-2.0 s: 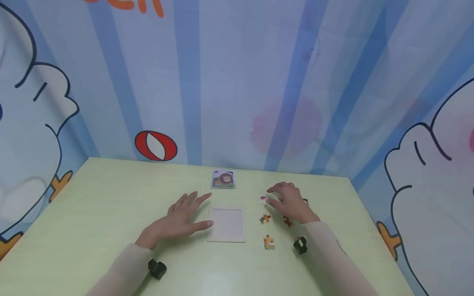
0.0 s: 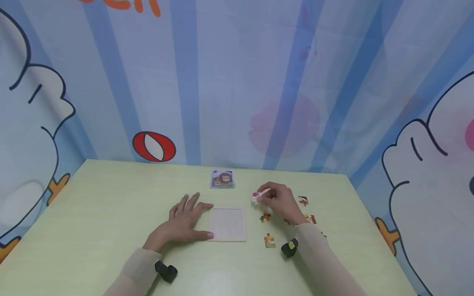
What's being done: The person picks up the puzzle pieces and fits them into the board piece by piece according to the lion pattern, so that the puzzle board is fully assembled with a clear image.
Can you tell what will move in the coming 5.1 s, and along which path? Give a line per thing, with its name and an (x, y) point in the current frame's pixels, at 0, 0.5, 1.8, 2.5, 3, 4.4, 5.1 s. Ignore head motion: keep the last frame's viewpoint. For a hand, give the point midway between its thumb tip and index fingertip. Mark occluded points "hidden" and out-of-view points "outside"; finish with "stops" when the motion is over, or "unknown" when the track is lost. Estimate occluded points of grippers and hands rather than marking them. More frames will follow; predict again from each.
white puzzle piece with pink flower: (256, 198) (245, 202) (225, 214) (218, 213) stops
right hand: (255, 193) (245, 194) (227, 205) (222, 204) (220, 204) (253, 190) (278, 189)

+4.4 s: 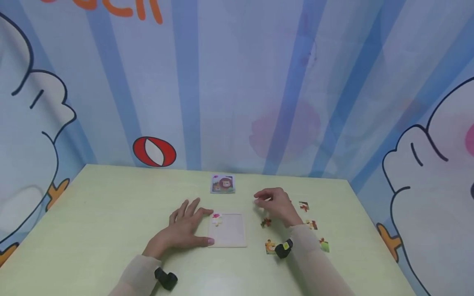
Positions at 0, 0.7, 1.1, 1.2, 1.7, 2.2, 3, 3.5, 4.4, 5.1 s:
white puzzle piece with brown mane arc: hidden (285, 201) (285, 202) (285, 201) (283, 201) (270, 203) (242, 210) (231, 217) (226, 219) (226, 218)
right hand: (254, 195) (279, 194) (280, 196) (280, 197) (281, 195) (268, 197) (243, 203) (234, 209) (229, 210) (229, 208)

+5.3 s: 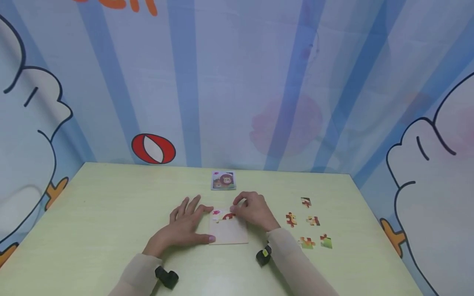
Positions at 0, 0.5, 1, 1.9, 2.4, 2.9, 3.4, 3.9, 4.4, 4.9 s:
puzzle piece with dark green corner: (306, 202) (306, 202) (306, 202) (307, 202) (304, 202) (285, 200) (267, 202) (245, 213) (238, 215) (237, 215)
right hand: (232, 202) (252, 196) (277, 194) (301, 196) (298, 195) (281, 192) (264, 195) (245, 204) (238, 207) (237, 208)

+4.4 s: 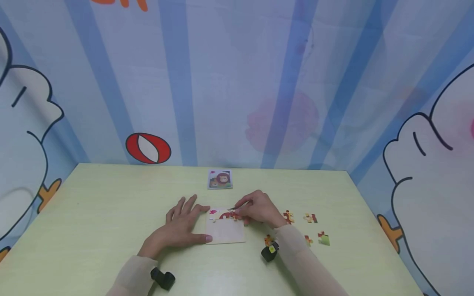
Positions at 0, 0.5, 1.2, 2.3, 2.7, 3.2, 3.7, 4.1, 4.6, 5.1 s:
green and orange puzzle piece: hidden hidden hidden (265, 218) (265, 218) (263, 215) (250, 210) (234, 216) (221, 222) (215, 225)
right hand: (235, 205) (234, 207) (236, 204) (262, 207) (262, 210) (262, 208) (251, 204) (236, 208) (224, 212) (219, 215)

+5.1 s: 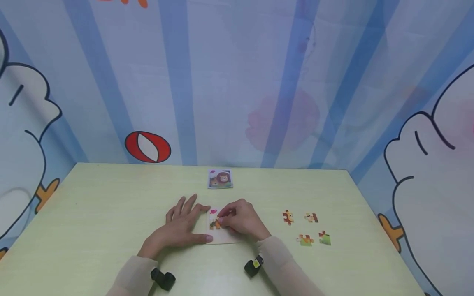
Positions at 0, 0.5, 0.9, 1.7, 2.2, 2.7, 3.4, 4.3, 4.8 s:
red-brown and yellow puzzle piece: (288, 217) (288, 217) (288, 217) (288, 217) (288, 217) (288, 217) (289, 217) (266, 210) (249, 214)
right hand: (219, 214) (221, 216) (221, 216) (245, 204) (268, 202) (284, 205) (284, 210) (264, 201) (247, 204)

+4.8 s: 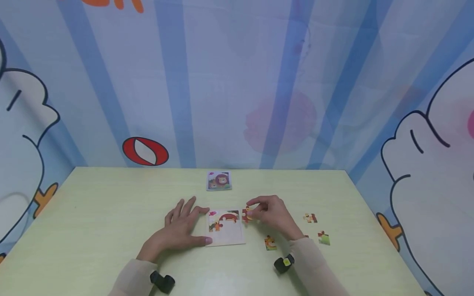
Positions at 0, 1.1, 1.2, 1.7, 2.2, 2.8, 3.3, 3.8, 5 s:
red-brown and yellow puzzle piece: (247, 215) (225, 225) stops
right hand: (246, 205) (224, 214) (224, 214) (225, 213) (227, 213) (239, 207) (266, 205) (290, 206) (306, 211)

